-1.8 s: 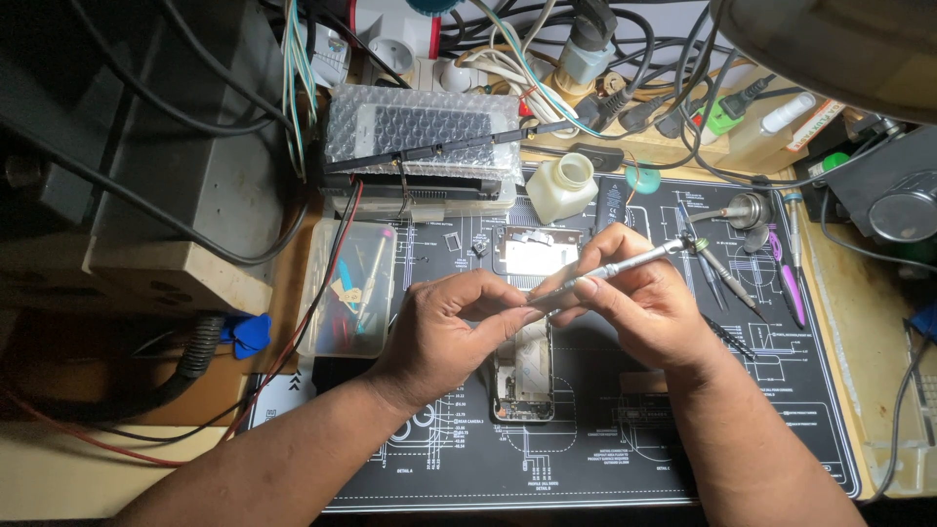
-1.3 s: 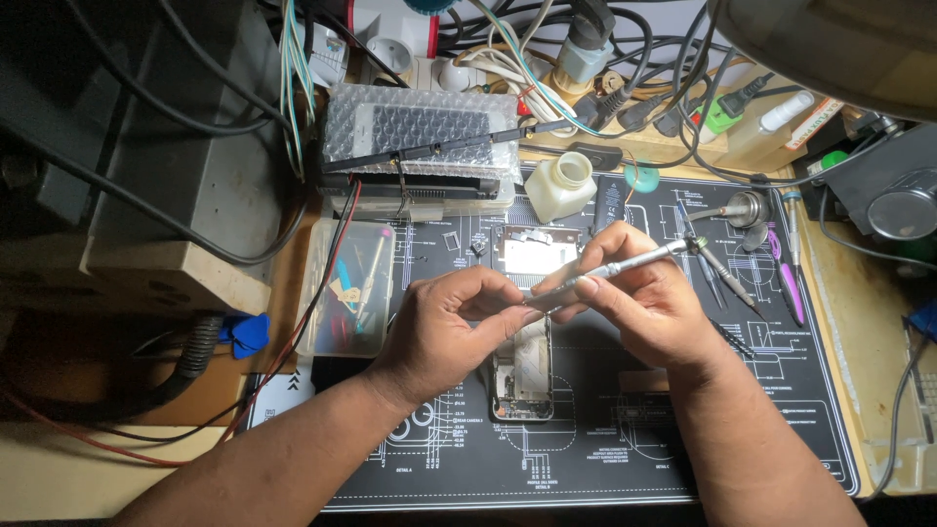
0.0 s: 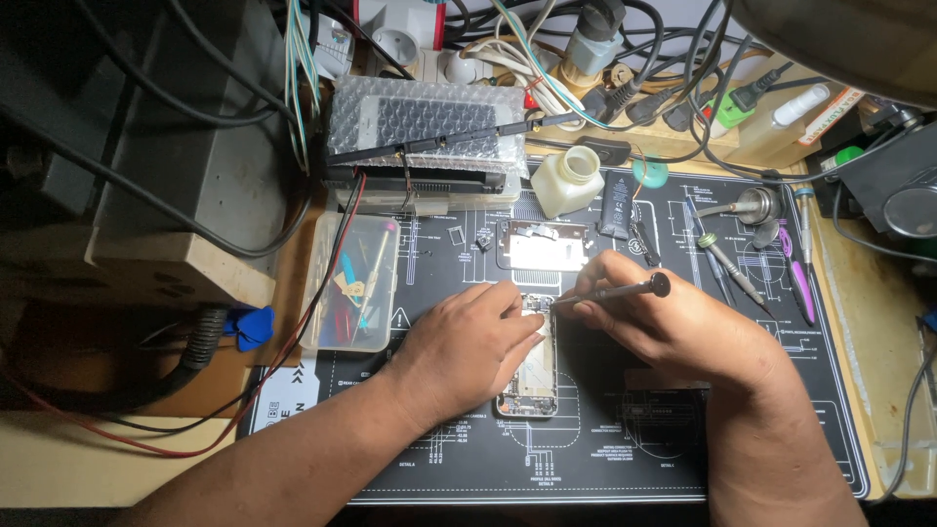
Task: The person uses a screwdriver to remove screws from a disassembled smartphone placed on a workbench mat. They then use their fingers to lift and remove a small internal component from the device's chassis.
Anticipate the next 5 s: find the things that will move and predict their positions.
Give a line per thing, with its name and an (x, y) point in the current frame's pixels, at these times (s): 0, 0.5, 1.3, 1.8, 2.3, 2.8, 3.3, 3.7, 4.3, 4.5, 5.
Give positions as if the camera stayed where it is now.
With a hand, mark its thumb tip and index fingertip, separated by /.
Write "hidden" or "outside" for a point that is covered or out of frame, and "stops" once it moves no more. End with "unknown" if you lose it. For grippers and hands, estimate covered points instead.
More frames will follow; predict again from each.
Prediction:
silver precision screwdriver: (606, 294) (603, 295) (605, 288) (602, 292) (579, 290) (578, 277) (575, 287) (578, 282) (578, 285) (581, 280) (686, 245)
left hand: (537, 337)/(520, 337) (538, 337)/(524, 336) (537, 337)/(520, 337) (540, 335)/(519, 340) (533, 325)/(526, 333) (505, 315)/(511, 275) (503, 318)/(517, 278) (505, 318)/(517, 278) (504, 319)/(502, 292) (507, 317)/(497, 284) (445, 247)/(468, 244)
right hand: (588, 315)/(585, 307) (587, 320)/(587, 309) (582, 308)/(587, 303) (578, 322)/(606, 303) (552, 306)/(564, 295) (572, 295)/(563, 226) (581, 278)/(564, 246) (576, 285)/(562, 233) (578, 286)/(556, 240) (595, 279)/(579, 227) (683, 260)/(685, 234)

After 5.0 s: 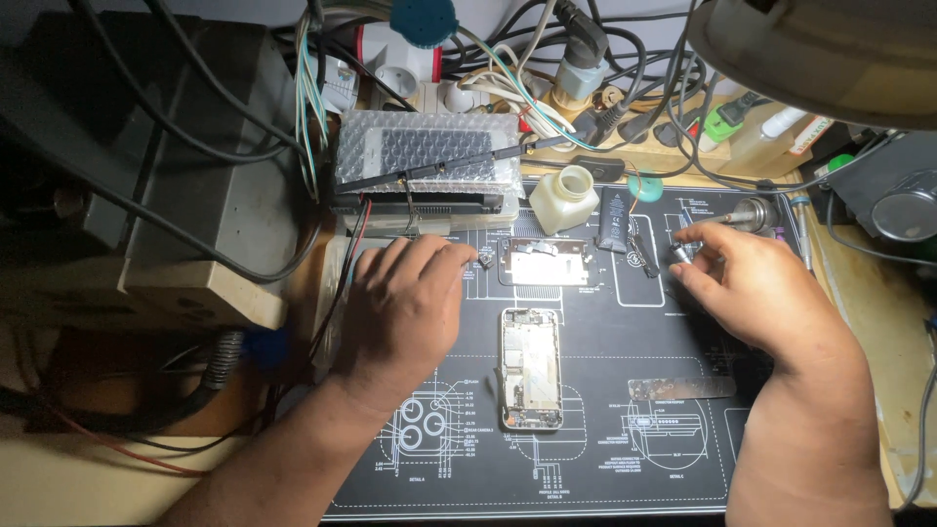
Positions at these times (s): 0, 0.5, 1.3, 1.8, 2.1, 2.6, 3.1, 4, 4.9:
silver precision screwdriver: (682, 256) (692, 254) (688, 259) (687, 261) (685, 260) (679, 262) (680, 263) (671, 264) (673, 279)
left hand: (447, 266)/(468, 263) (465, 276)/(478, 285) (502, 318)/(492, 353) (517, 325)/(509, 335) (518, 332)/(515, 331) (511, 340)/(516, 325) (486, 345)/(513, 322) (483, 340)/(516, 327) (504, 334)/(512, 302)
right hand: (680, 270)/(681, 245) (690, 268)/(688, 237) (684, 273)/(680, 241) (681, 275)/(676, 243) (679, 275)/(676, 243) (676, 277)/(673, 244) (676, 278)/(674, 248) (666, 280)/(660, 246) (589, 326)/(564, 308)

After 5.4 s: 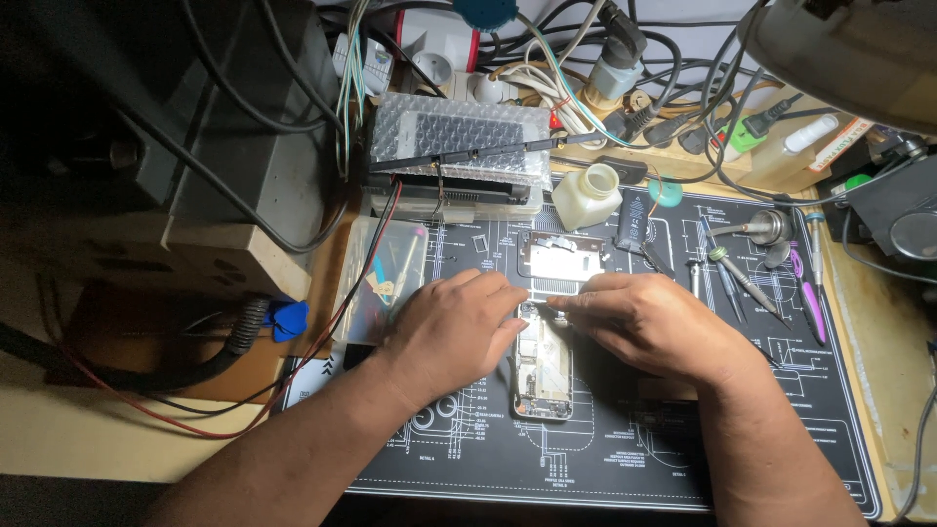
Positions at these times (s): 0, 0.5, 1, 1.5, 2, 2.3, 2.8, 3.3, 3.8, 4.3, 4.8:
left hand: (518, 321)/(522, 300) (517, 320)/(516, 310) (515, 319)/(505, 321) (516, 319)/(503, 322) (515, 320)/(501, 325) (514, 320)/(500, 325) (515, 321)/(502, 324) (515, 320)/(505, 321) (516, 321)/(507, 312) (512, 323)/(500, 321) (514, 325)/(500, 321)
right hand: (577, 325)/(555, 312) (576, 326)/(568, 335) (582, 323)/(582, 333) (578, 320)/(551, 312) (577, 326)/(552, 319) (573, 326)/(550, 319) (581, 323)/(557, 316) (573, 328)/(557, 324) (575, 323)/(551, 314) (570, 330)/(549, 320) (562, 340)/(555, 335)

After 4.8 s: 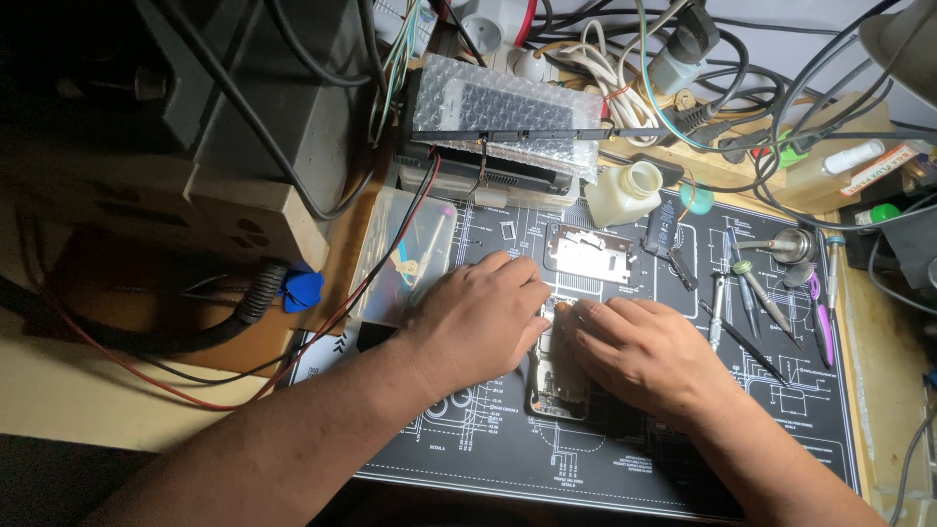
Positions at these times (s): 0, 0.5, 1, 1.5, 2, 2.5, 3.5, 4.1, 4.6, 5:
left hand: (538, 320)/(523, 314) (540, 316)/(523, 310) (542, 321)/(526, 313) (536, 310)/(529, 303) (543, 314)/(532, 316) (531, 305)/(544, 304) (543, 376)/(543, 335) (554, 358)/(561, 319) (564, 348)/(562, 310) (565, 317)/(562, 283)
right hand: (583, 340)/(577, 334) (594, 333)/(574, 321) (594, 332)/(567, 319) (596, 334)/(575, 318) (597, 328)/(567, 308) (620, 325)/(590, 301) (613, 350)/(605, 325) (631, 273)/(620, 246) (621, 260)/(611, 249) (633, 274)/(643, 268)

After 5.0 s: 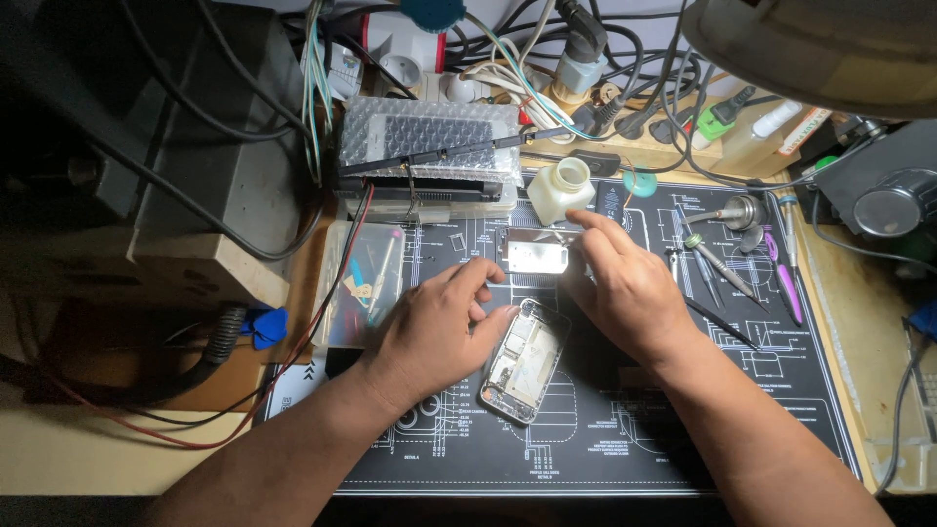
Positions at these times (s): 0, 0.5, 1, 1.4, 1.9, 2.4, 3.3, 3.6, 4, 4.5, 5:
left hand: (503, 311)/(499, 280) (500, 310)/(498, 284) (500, 319)/(505, 292) (493, 309)/(506, 295) (516, 329)/(526, 325) (527, 339)/(517, 328) (525, 342)/(536, 318) (525, 342)/(532, 316) (521, 342)/(529, 321) (529, 338)/(532, 316) (540, 359)/(536, 313)
right hand: (572, 261)/(576, 253) (563, 324)/(565, 322) (555, 324)/(548, 324) (554, 322)/(544, 320) (558, 321)/(547, 324) (569, 344)/(550, 325) (566, 343)/(555, 337) (574, 331)/(560, 329) (583, 325)/(561, 327) (582, 325)/(554, 319) (650, 282)/(611, 247)

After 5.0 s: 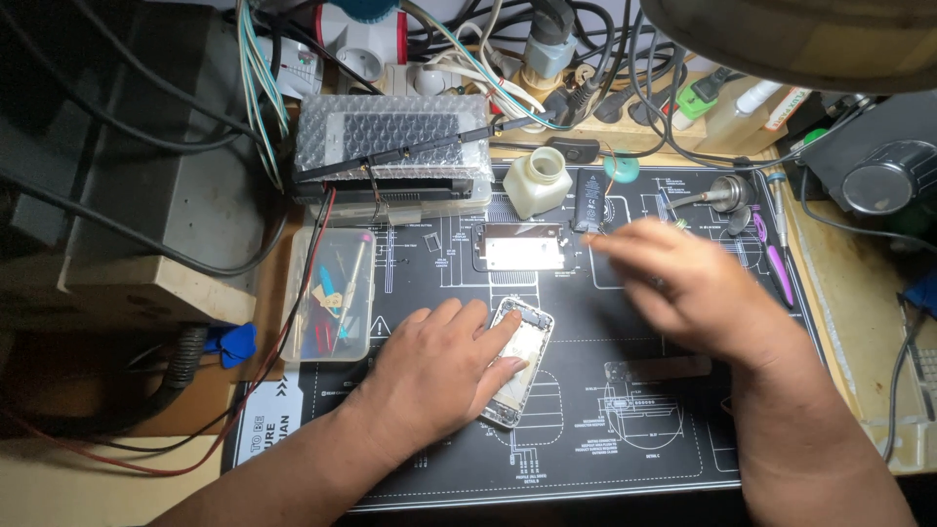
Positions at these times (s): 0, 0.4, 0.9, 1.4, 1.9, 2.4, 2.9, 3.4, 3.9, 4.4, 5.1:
silver precision screwdriver: (655, 278) (655, 278) (655, 278) (663, 284) (671, 215) (600, 234) (570, 239) (608, 265) (572, 271) stops
open white smartphone chassis: (512, 363) (512, 357) (512, 356) (509, 356) (505, 356) (504, 355) (503, 357) (499, 350) (470, 327) stops
small metal shield plate: (533, 318) (533, 318) (533, 318) (533, 318) (531, 319) (531, 319) (529, 321) (526, 318) (502, 297) stops
left hand: (521, 363)/(515, 315) (545, 420)/(512, 320) (548, 412)/(513, 317) (521, 399)/(516, 315) (511, 396)/(517, 313) (510, 395)/(515, 315) (511, 395)/(513, 316) (505, 388)/(512, 314) (482, 355)/(484, 287) (481, 349)/(481, 297) (481, 350)/(481, 296)
right hand: (631, 277)/(588, 243) (661, 230)/(655, 218) (682, 239)/(697, 245) (662, 265)/(685, 282) (655, 227)/(678, 210) (574, 246)/(568, 240) (552, 247)/(550, 239) (580, 276)/(582, 270) (560, 281)/(560, 274) (548, 284)/(543, 273) (546, 285)/(542, 276)

